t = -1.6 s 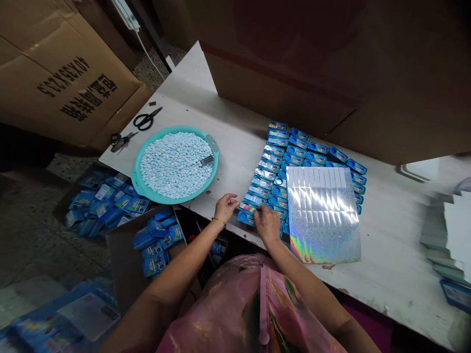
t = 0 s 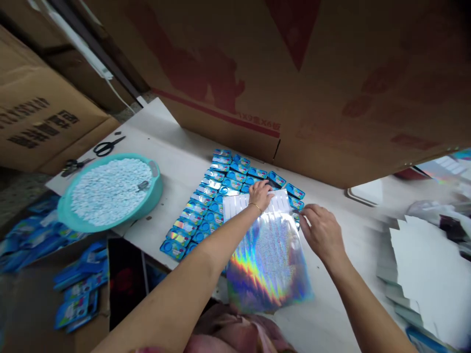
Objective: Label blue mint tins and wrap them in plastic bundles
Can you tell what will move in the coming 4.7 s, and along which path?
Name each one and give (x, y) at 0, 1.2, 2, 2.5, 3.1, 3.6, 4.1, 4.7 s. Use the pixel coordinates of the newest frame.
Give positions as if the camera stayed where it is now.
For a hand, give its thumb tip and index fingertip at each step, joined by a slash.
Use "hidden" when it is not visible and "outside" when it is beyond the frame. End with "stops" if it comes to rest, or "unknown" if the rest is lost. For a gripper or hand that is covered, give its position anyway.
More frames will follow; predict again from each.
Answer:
holographic label sheet: (265, 250) (290, 239) stops
long row of blue mint tins: (191, 219) (191, 219) (191, 219) (191, 219) (191, 219) (192, 214) (186, 214) (166, 205)
holographic label strip: (297, 213) (160, 252) (159, 253) (169, 252) (166, 252) hidden hidden hidden
left hand: (274, 193)/(275, 191) (153, 247)/(155, 237) (153, 246)/(154, 237) (162, 245)/(164, 238) (151, 258)/(167, 244) (176, 241)/(179, 223) (180, 231)/(182, 216) (166, 221)/(163, 203)
right hand: (299, 213)/(297, 215) (167, 254)/(169, 259) (166, 256)/(169, 260) (173, 256)/(179, 257) (166, 271)/(168, 254) (180, 225)/(187, 211) (172, 197)/(184, 181) (198, 158)/(212, 149)

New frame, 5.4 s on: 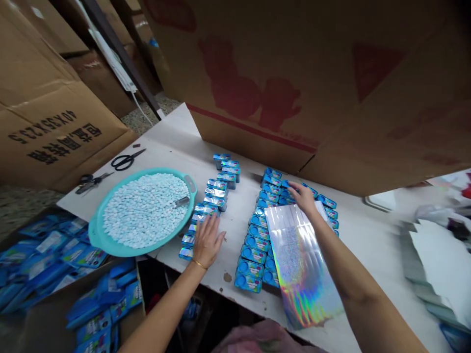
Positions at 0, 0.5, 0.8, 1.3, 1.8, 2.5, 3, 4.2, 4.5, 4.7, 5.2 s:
holographic label sheet: (300, 263) (296, 258) (299, 251) (295, 254) (315, 280) (335, 281) (321, 259) (311, 266) stops
holographic label strip: hidden hidden hidden hidden hidden hidden hidden (250, 283) (241, 284) (241, 281) (245, 281)
left hand: (225, 231)/(224, 216) (279, 234)/(272, 217) (284, 229)/(269, 209) (279, 235)/(277, 220) (313, 299)/(310, 292) (315, 260)/(308, 263) (293, 247)/(288, 252) (244, 280)/(240, 267) (235, 281)/(231, 266) (235, 278)/(231, 264) (231, 273)/(233, 266)
right hand: (288, 186)/(286, 183) (323, 221)/(326, 214) (346, 222)/(343, 219) (359, 251)/(354, 235) (319, 303)/(309, 281) (386, 245)/(383, 250) (293, 259)/(284, 249) (262, 283)/(263, 287) unknown

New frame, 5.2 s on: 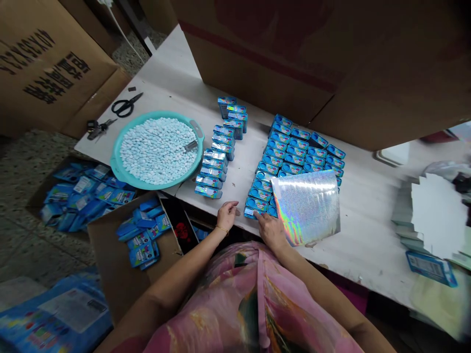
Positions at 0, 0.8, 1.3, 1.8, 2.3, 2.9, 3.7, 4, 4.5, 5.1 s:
holographic label strip: hidden hidden (274, 194) (250, 203) (253, 203) hidden hidden hidden (254, 204) (254, 204)
holographic label strip: hidden hidden hidden hidden hidden hidden hidden (296, 188) (261, 191) (254, 191)
left hand: (239, 207)/(240, 203) (277, 180)/(273, 181) (265, 186)/(268, 187) (244, 200)/(242, 193) (243, 200)/(243, 194) (283, 180)/(281, 179) (283, 178)/(281, 179) (280, 173)/(281, 176) (255, 183)/(254, 183) (249, 188)/(244, 182)
right hand: (261, 220)/(254, 212) (287, 189)/(282, 186) (288, 192)/(285, 195) (259, 205)/(257, 208) (262, 207)/(261, 204) (291, 182)/(286, 175) (292, 189)/(288, 186) (303, 194)/(302, 197) (271, 192)/(272, 196) (264, 193)/(263, 197)

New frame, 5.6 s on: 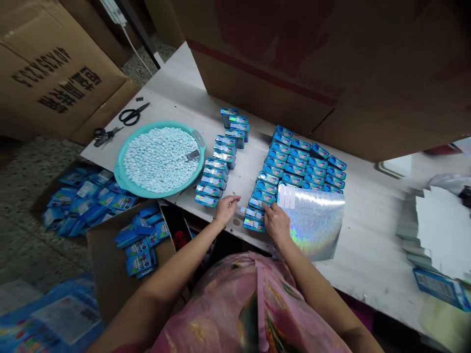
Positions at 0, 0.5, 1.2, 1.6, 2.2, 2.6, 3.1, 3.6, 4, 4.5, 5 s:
holographic label strip: hidden hidden hidden (313, 206) (267, 196) (258, 189) (257, 193) (259, 194) hidden hidden hidden
left hand: (238, 202)/(242, 198) (245, 213)/(250, 211) (291, 194)/(292, 187) (293, 193)/(292, 187) (260, 193)/(258, 188) (252, 185)/(249, 177) (251, 188)/(247, 182) (246, 196)/(253, 193) (291, 194)/(292, 184) (299, 196)/(299, 185) (299, 195)/(298, 186)
right hand: (267, 210)/(263, 203) (260, 224)/(255, 213) (299, 194)/(295, 187) (316, 206)/(312, 205) (275, 198)/(274, 201) (268, 190)/(266, 195) (266, 193)/(264, 197) (267, 203)/(263, 195) (311, 192)/(307, 185) (310, 195)/(307, 189) (315, 203)/(311, 202)

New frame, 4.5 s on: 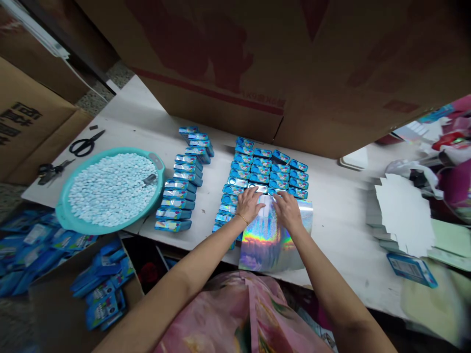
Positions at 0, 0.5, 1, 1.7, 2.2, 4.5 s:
holographic label strip: hidden (272, 208) (247, 212) (221, 212) (227, 200) hidden
left hand: (265, 205)/(263, 194) (264, 204)/(262, 195) (239, 211)/(238, 203) (214, 208)/(212, 201) (221, 196)/(218, 190) (266, 206)/(266, 195)
right hand: (274, 203)/(272, 197) (277, 210)/(275, 210) (255, 212)/(255, 215) (231, 212)/(231, 214) (234, 200)/(235, 202) unknown

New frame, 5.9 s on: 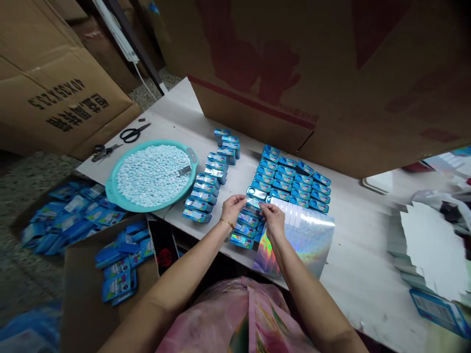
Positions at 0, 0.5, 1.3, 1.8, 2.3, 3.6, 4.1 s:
holographic label sheet: (297, 239) (297, 239) (293, 240) (292, 241) (297, 244) (304, 246) (303, 257)
holographic label strip: (253, 202) (251, 191) hidden hidden hidden hidden hidden
holographic label strip: hidden hidden hidden hidden (304, 208) (255, 184) (263, 185)
left hand: (249, 199)/(246, 197) (244, 189)/(242, 185) (282, 207)/(283, 198) (293, 212)/(292, 203) (289, 199)/(292, 200) (245, 187)/(251, 182) (317, 229)/(319, 222)
right hand: (262, 204)/(262, 204) (258, 191)/(257, 191) (308, 208)/(303, 201) (309, 214)/(306, 211) (316, 211)/(313, 212) (265, 189)/(260, 184) (327, 241)/(327, 234)

